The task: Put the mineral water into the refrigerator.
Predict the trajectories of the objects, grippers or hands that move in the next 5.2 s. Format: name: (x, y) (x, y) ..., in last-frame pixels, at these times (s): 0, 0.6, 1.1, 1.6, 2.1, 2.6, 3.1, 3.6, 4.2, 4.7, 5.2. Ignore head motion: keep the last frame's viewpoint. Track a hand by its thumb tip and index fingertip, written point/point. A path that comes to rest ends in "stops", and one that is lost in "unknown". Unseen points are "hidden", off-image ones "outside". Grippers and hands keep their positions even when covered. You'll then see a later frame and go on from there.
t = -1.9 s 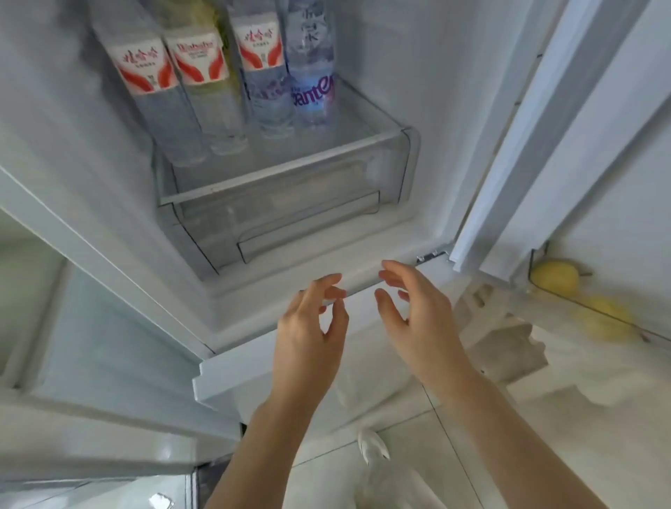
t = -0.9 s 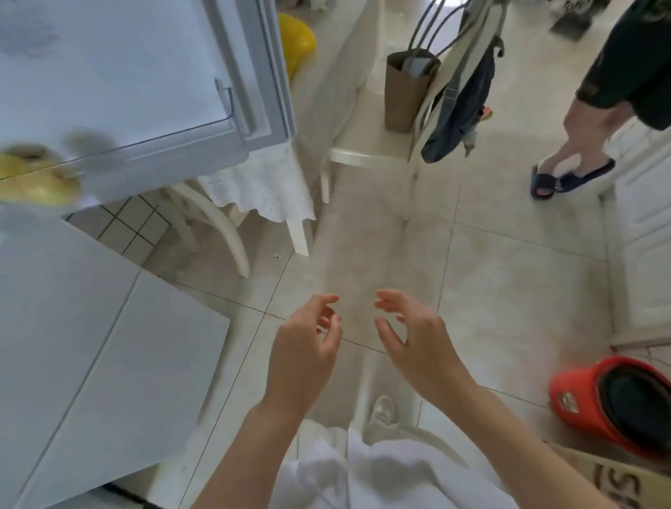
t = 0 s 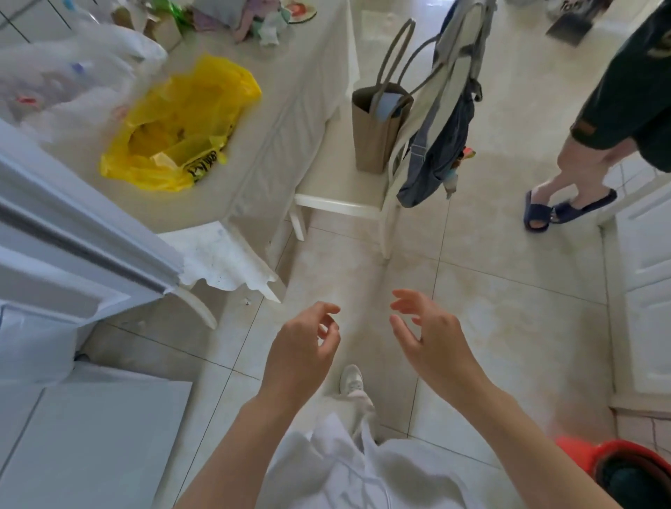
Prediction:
clear water bottle with light blue cap: (65, 76) (65, 76) (65, 76) (65, 76) (65, 76) (65, 76) (65, 76) (65, 76) outside (3, 60) (15, 56)
white plastic bag: (73, 84) (73, 84) (73, 84) (73, 84) (73, 84) (73, 84) (58, 81) (59, 86) (55, 88) (60, 97) (68, 95)
left hand: (333, 323)/(340, 310) (311, 179)/(313, 171) (271, 125)/(270, 120) (170, 92)/(168, 90) (85, 75)/(80, 73) (17, 82)/(8, 72) (25, 110)/(2, 90) (42, 116)/(6, 94) (46, 109)/(10, 93) (52, 112)/(27, 101) (49, 117)/(31, 106)
right hand: (392, 317)/(391, 293) (355, 153)/(349, 141) (305, 89)/(295, 80) (209, 67)/(202, 62) (126, 40)/(117, 36) (67, 41)/(56, 38) (65, 66)/(43, 69) (80, 70)/(42, 61) (45, 74)/(20, 83) (48, 93)/(16, 80) (63, 82)/(33, 74)

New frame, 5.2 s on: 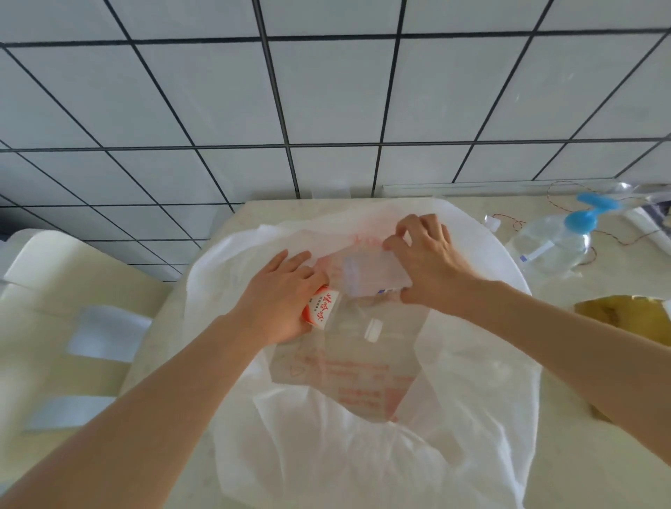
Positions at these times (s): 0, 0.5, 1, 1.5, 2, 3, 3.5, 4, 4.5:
white-capped water bottle with red label: (310, 302) (308, 312) (309, 317) (306, 343) hidden hidden hidden hidden hidden
clear water bottle with light blue cap: (380, 269) (425, 354) (413, 348) (394, 364) hidden hidden hidden hidden hidden
left hand: (321, 321)/(331, 279) (292, 328)/(312, 298) (294, 327)/(307, 298) (316, 369)/(297, 309) unknown
right hand: (402, 295)/(390, 246) (445, 378)/(409, 357) (389, 332)/(444, 286) (403, 406)/(412, 360) unknown

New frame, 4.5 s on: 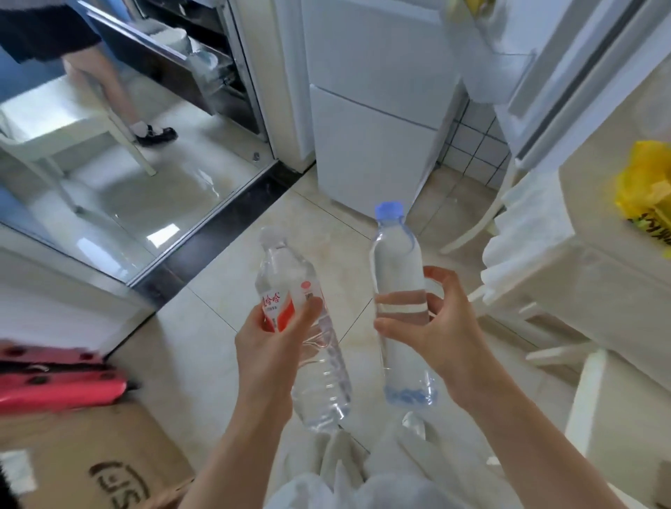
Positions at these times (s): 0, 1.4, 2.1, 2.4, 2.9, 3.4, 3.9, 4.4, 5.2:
white-capped water bottle with red label: (303, 336) outside outside outside outside outside outside outside outside
clear water bottle with light blue cap: (402, 307) outside outside outside outside outside outside outside outside
left hand: (320, 301)/(307, 298) outside outside outside outside outside outside outside outside
right hand: (374, 325)/(412, 273) (301, 1)/outside outside outside outside outside outside outside outside

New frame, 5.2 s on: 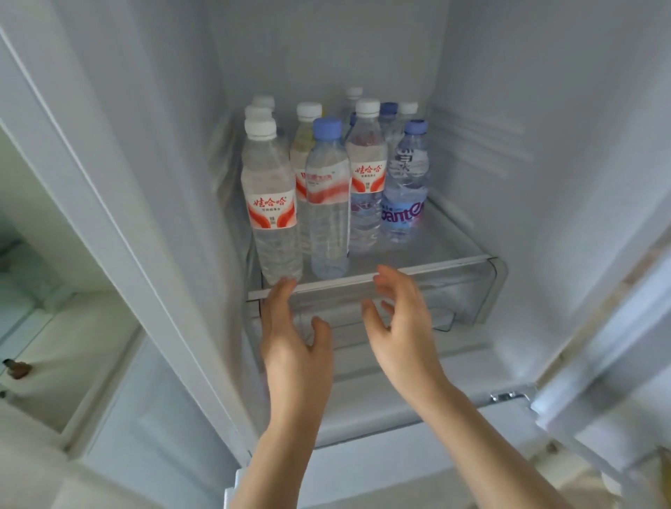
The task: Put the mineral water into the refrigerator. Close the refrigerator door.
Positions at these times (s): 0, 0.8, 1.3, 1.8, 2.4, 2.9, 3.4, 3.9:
white upper refrigerator door: (624, 409) (624, 409) (624, 409) (624, 409) (624, 409) (624, 409) (637, 353) (502, 315)
left hand: (312, 318)/(292, 274) outside unknown
right hand: (368, 301)/(378, 269) outside unknown

